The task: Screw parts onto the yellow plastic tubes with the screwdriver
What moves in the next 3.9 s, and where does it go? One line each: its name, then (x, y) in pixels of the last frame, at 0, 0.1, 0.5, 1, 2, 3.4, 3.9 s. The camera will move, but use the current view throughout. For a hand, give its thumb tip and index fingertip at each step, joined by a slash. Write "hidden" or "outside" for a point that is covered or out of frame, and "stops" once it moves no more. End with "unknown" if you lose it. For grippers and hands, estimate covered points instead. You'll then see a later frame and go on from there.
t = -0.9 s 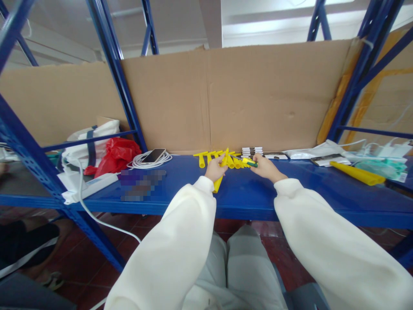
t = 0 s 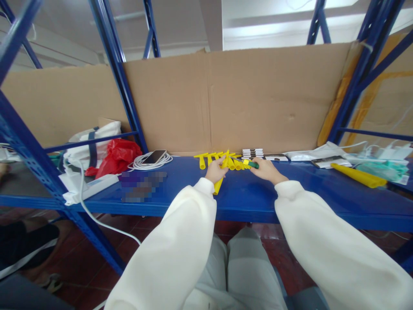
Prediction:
green and yellow screwdriver: (252, 164) (252, 164) (252, 167) (253, 175) hidden (255, 175) (255, 175)
right hand: (250, 168)/(250, 165) (250, 168)/(250, 165) (252, 171)/(250, 168) (249, 175)/(246, 172) (233, 158)/(231, 159) (266, 165)/(266, 168) (266, 166)/(264, 167)

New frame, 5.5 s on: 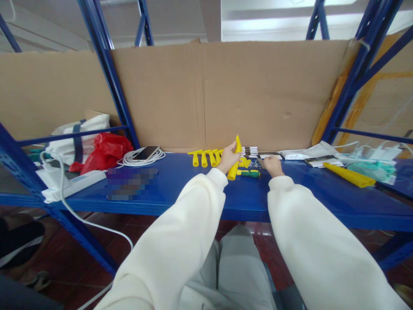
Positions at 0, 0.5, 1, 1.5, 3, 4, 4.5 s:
yellow plastic T-shaped tube handle: (235, 162) (222, 159) (221, 165) stops
left hand: (241, 153)/(243, 142) (220, 163)/(233, 151) (222, 168)/(236, 161) (223, 169)/(237, 163) (223, 169)/(235, 163) (222, 167)/(231, 156) (222, 167)/(231, 154)
right hand: (261, 157)/(260, 160) (259, 162)/(264, 165) (258, 166)/(254, 166) (249, 162)/(247, 163) (262, 159)/(268, 160) (244, 158)/(249, 153) (246, 153)/(244, 154)

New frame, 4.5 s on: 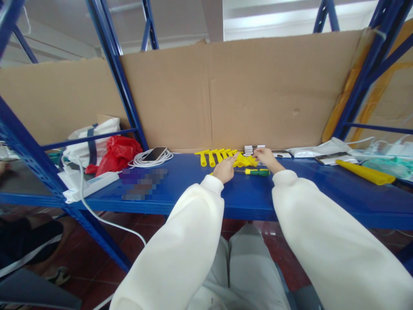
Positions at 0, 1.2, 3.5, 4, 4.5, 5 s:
yellow plastic T-shaped tube handle: (230, 166) (246, 157) (198, 158) stops
yellow plastic tube handle: (367, 172) (367, 172) (367, 172) (366, 172) (366, 173) (361, 161)
left hand: (230, 166)/(238, 153) (237, 164)/(241, 153) (216, 154)/(219, 151) (218, 158)/(222, 156) (218, 158)/(222, 156) (221, 160)/(223, 156)
right hand: (253, 152)/(251, 153) (267, 148)/(268, 147) unknown

